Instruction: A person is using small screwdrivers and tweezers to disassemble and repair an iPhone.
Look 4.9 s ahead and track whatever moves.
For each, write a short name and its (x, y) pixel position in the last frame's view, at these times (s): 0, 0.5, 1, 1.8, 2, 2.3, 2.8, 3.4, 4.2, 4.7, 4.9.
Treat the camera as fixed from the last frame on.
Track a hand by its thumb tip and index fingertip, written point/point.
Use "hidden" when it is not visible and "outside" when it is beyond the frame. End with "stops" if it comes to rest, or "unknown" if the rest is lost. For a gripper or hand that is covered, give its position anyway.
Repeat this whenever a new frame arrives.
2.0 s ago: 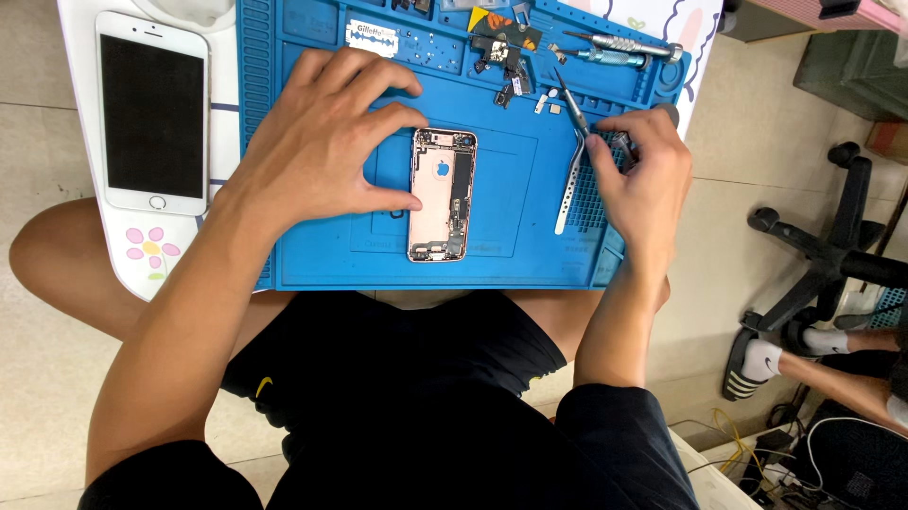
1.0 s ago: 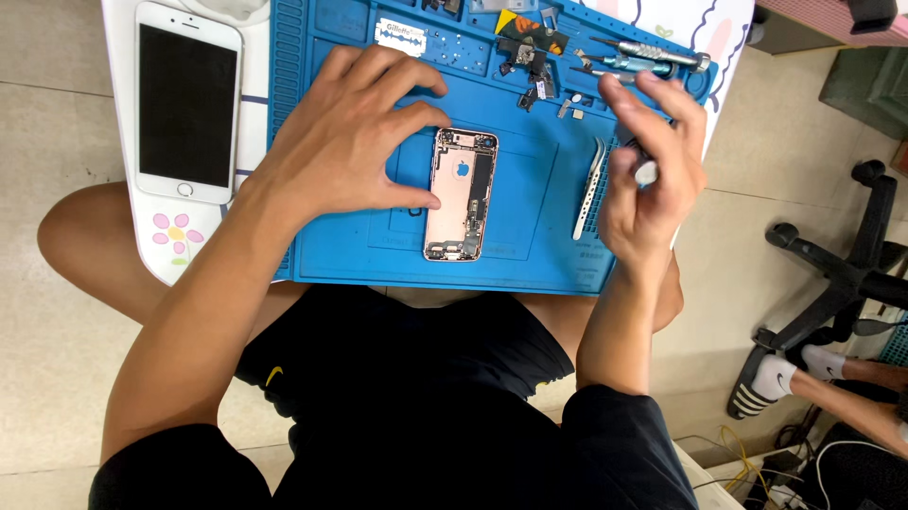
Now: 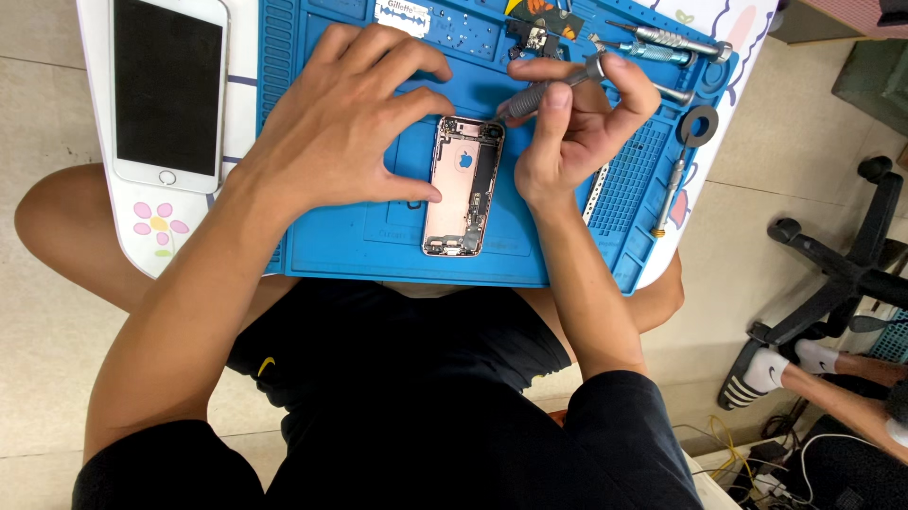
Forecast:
thick silver screwdriver with knurled grip: (548, 89) (507, 102) (498, 106) (491, 99) (485, 108) (483, 107) (494, 105) (496, 94) (669, 97) (677, 93) (661, 96)
right hand: (565, 90)/(598, 69) (512, 114)/(552, 96) (497, 117)/(535, 98) (466, 112)/(520, 84) (465, 115)/(508, 100) (483, 119)/(505, 98) (487, 121)/(528, 92) (483, 116)/(532, 78) (670, 106)/(738, 85) (675, 101)/(714, 88) (654, 104)/(682, 89)

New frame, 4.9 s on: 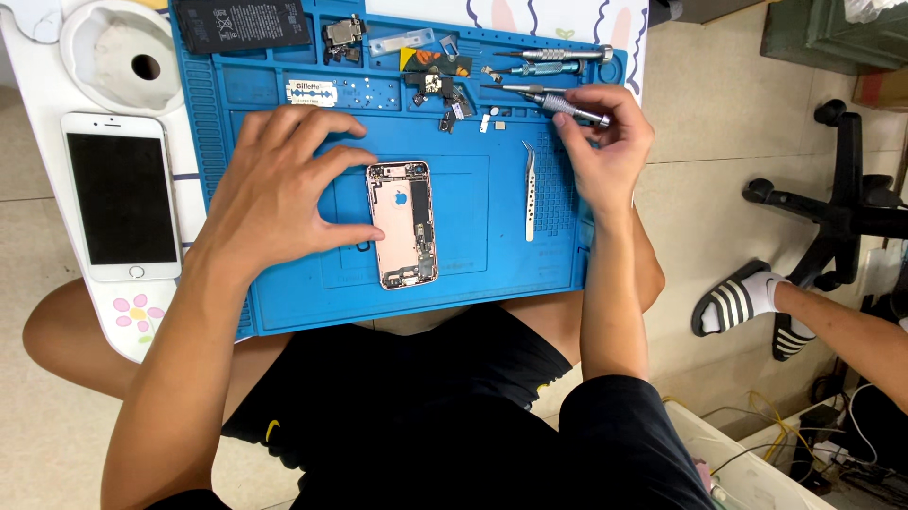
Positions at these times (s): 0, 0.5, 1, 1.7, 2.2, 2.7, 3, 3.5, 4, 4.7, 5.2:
silver screwdriver with ribbed grip: (553, 54) (553, 54) (553, 58) (505, 133) (484, 125) (507, 129) (488, 136) (478, 143) (469, 155) (431, 148) (508, 106)
right hand: (559, 112)/(576, 95) (572, 96)/(557, 86) (606, 66)/(605, 45) (521, 91)/(510, 64) (515, 119)/(532, 101) (486, 136)/(542, 126) (475, 143)/(543, 108) (469, 152)/(529, 110) (460, 166)/(513, 131) (417, 156)/(432, 126) (507, 112)/(589, 60)

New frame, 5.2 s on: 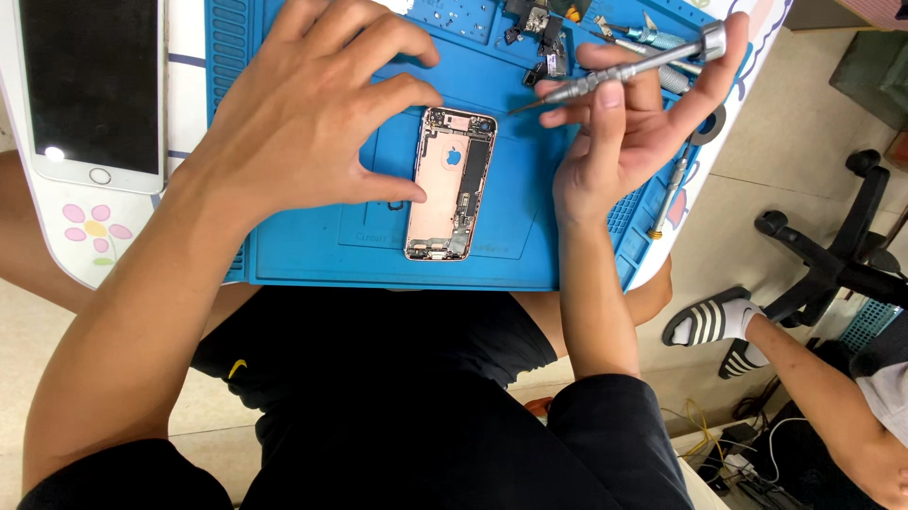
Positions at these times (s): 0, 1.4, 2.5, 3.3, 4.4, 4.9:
silver screwdriver with ribbed grip: (613, 75) (552, 99) (521, 143) (512, 142) (544, 93) (537, 101)
right hand: (617, 84)/(740, 46) (536, 107)/(636, 61) (504, 147)/(583, 150) (494, 143)/(566, 145) (516, 102)/(614, 66) (516, 103)/(609, 81)

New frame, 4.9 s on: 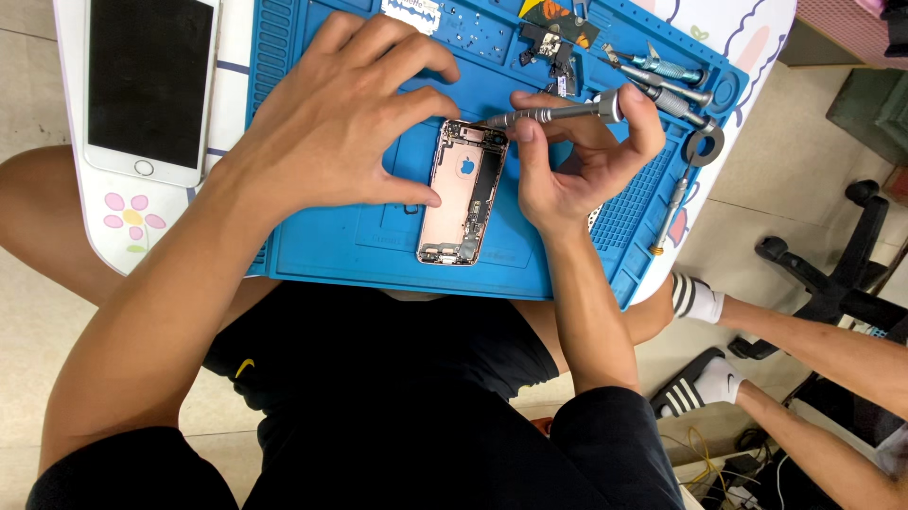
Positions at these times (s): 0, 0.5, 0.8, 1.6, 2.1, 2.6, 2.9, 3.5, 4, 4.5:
silver screwdriver with ribbed grip: (553, 113) (764, 110) (743, 55) (678, 48) stops
slim smooth silver screwdriver: (663, 84) (663, 84) (663, 84) (673, 74) (837, 116) (565, 96) (540, 106) (532, 105) (529, 109) (511, 124)
right hand: (531, 117)/(620, 97) (810, 117)/(836, 129) (787, 51)/(812, 51) (713, 100)/(724, 73) (877, 107)/(897, 82) (594, 94)/(626, 76) (572, 111)/(599, 99) (566, 108)/(593, 95) (560, 110)/(587, 101) (487, 114)/(538, 121)

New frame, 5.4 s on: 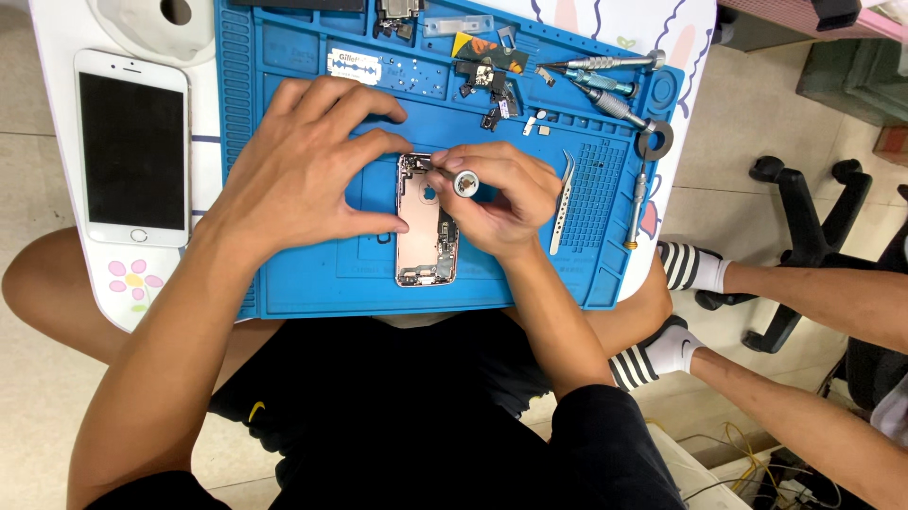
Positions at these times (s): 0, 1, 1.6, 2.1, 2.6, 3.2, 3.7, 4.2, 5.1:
slim smooth silver screwdriver: (450, 176) (456, 169) (641, 151) (643, 205) (548, 242) (558, 235) (657, 103) (615, 93) (597, 102)
right hand: (431, 172)/(450, 169) (439, 168)/(450, 157) (666, 155)/(666, 146) (664, 207)/(654, 200) (567, 248)/(576, 230) (580, 239)/(584, 237) (671, 108)/(668, 101) (631, 101)/(625, 99) (657, 224)/(655, 229)

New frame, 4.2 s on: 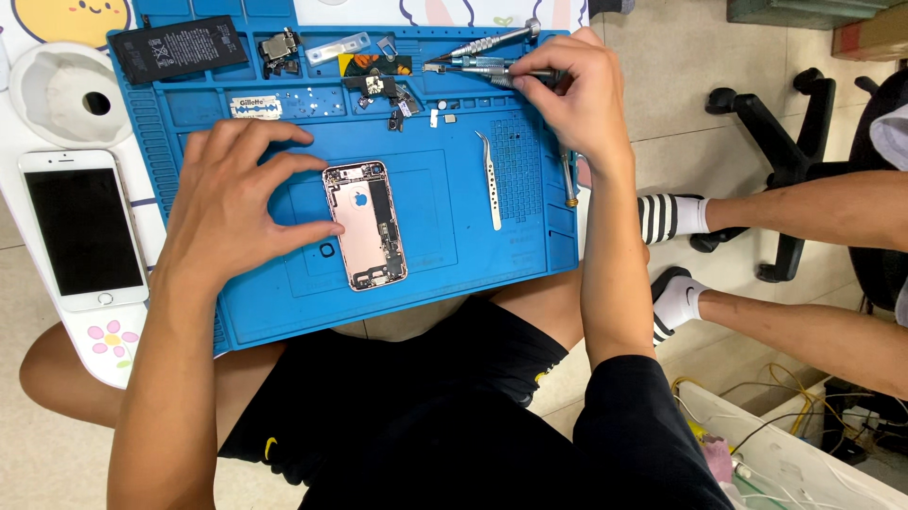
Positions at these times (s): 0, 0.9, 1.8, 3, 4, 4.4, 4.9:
slim smooth silver screwdriver: (504, 71) (489, 83) stops
small screwdriver with gold cap: (567, 173) (578, 165) (369, 136) (337, 153) (328, 150) (309, 157) (314, 159)
right hand: (519, 74)/(511, 74) (587, 178)/(587, 184) (409, 126)/(434, 103) (378, 144)/(389, 124) (350, 153)/(351, 126) (333, 180)/(336, 134) (338, 179)/(338, 134)

